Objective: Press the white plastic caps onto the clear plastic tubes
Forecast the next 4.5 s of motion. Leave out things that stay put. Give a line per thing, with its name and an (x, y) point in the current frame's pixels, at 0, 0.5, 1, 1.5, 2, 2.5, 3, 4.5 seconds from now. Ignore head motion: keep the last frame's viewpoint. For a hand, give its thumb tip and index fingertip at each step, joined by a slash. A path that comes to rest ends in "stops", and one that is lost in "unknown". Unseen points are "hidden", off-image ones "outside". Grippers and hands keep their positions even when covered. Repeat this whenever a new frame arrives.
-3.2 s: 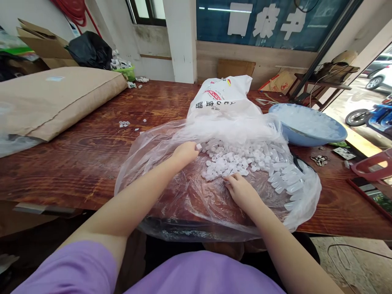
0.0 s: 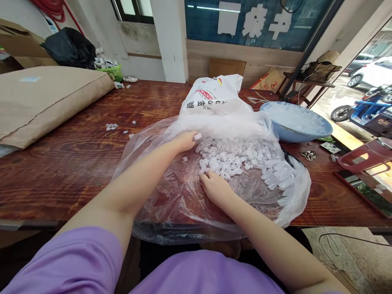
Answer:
bunch of capped clear tubes: (197, 137) (194, 139) (194, 153) (193, 179) (187, 189) (176, 193) (158, 164) (203, 185)
clear plastic tube: hidden hidden hidden (216, 183) (213, 193) (201, 196) hidden hidden
right hand: (203, 182)/(200, 180) (216, 188)/(211, 184) (223, 189)/(219, 180) (231, 194)/(226, 185) (223, 190)/(218, 199) (205, 202)/(204, 201) (209, 186)/(205, 182) (229, 200)/(220, 196)

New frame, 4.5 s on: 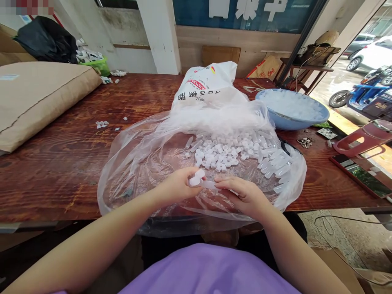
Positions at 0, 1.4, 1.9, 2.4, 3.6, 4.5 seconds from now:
bunch of capped clear tubes: (197, 178) (218, 206) hidden hidden hidden hidden
clear plastic tube: (209, 185) (233, 213) hidden hidden hidden hidden
clear plastic tube: hidden hidden hidden hidden (218, 181) (213, 202)
left hand: (204, 188)/(205, 184) (222, 221)/(224, 215) unknown
right hand: (223, 191)/(214, 187) (240, 203)/(235, 201) (273, 215)/(267, 218) (240, 186)/(234, 183) (228, 188)/(226, 182) (219, 203)/(218, 199)

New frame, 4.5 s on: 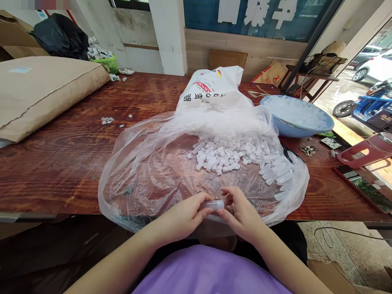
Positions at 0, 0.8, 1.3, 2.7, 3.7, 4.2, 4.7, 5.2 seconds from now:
clear plastic tube: (214, 205) (198, 146) hidden (205, 211) hidden hidden hidden hidden
bunch of capped clear tubes: hidden hidden hidden hidden (194, 139) (204, 143) (204, 167) (195, 187)
clear plastic tube: hidden hidden hidden hidden hidden hidden (223, 182) (217, 189)
left hand: (210, 210)/(214, 208) (197, 147)/(195, 146) (194, 145)/(197, 143) (219, 215)/(215, 222) (197, 144)/(192, 143) (206, 146)/(201, 145) (223, 174)/(217, 172) (212, 186)/(205, 182)
right hand: (219, 207)/(218, 202) (219, 176)/(217, 174) (224, 184)/(219, 176) (225, 209)/(225, 224) (234, 172)/(232, 165) (231, 177)/(229, 172) (234, 200)/(229, 193) (231, 202)/(229, 193)

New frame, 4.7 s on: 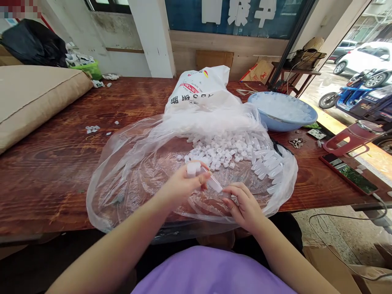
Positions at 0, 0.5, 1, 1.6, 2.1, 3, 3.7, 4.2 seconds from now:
bunch of capped clear tubes: (194, 168) (186, 190) (183, 196) (179, 196) (172, 183) (204, 141) (198, 143) (199, 197)
clear plastic tube: (213, 182) (208, 189) (210, 193) (205, 194) (195, 195) hidden hidden hidden
left hand: (213, 174)/(208, 172) (203, 187)/(197, 183) (202, 191)/(194, 188) (198, 192)/(192, 190) (191, 185)/(188, 182) (204, 143)/(202, 140) (201, 149)/(201, 142) (208, 210)/(204, 204)
right hand: (226, 199)/(221, 192) (223, 200)/(221, 192) (221, 192)/(214, 195) (214, 191)/(212, 202) (201, 193)/(200, 210) (223, 174)/(219, 173) (227, 176)/(224, 169) (223, 212)/(207, 205)

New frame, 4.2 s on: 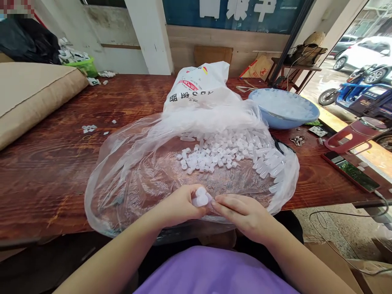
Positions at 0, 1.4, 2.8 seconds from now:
bunch of capped clear tubes: (200, 198) (195, 192) (183, 167)
left hand: (210, 211)/(206, 205) (192, 199)/(195, 197) (200, 169)/(199, 165)
right hand: (225, 213)/(209, 206) (205, 195)/(201, 191) (215, 185)/(213, 179)

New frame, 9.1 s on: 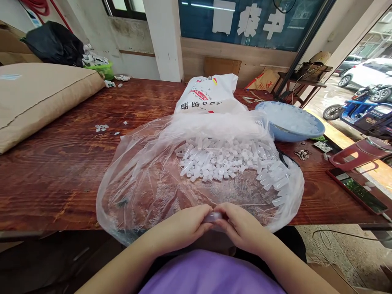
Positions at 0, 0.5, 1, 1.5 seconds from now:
clear plastic tube: (213, 217) (195, 188) (183, 167) (193, 193)
left hand: (213, 225)/(212, 223) (203, 223)/(205, 225) (185, 167)/(184, 169) (196, 191)/(202, 182)
right hand: (217, 216)/(212, 218) (208, 206)/(210, 227) (231, 178)/(231, 175) (223, 196)/(218, 187)

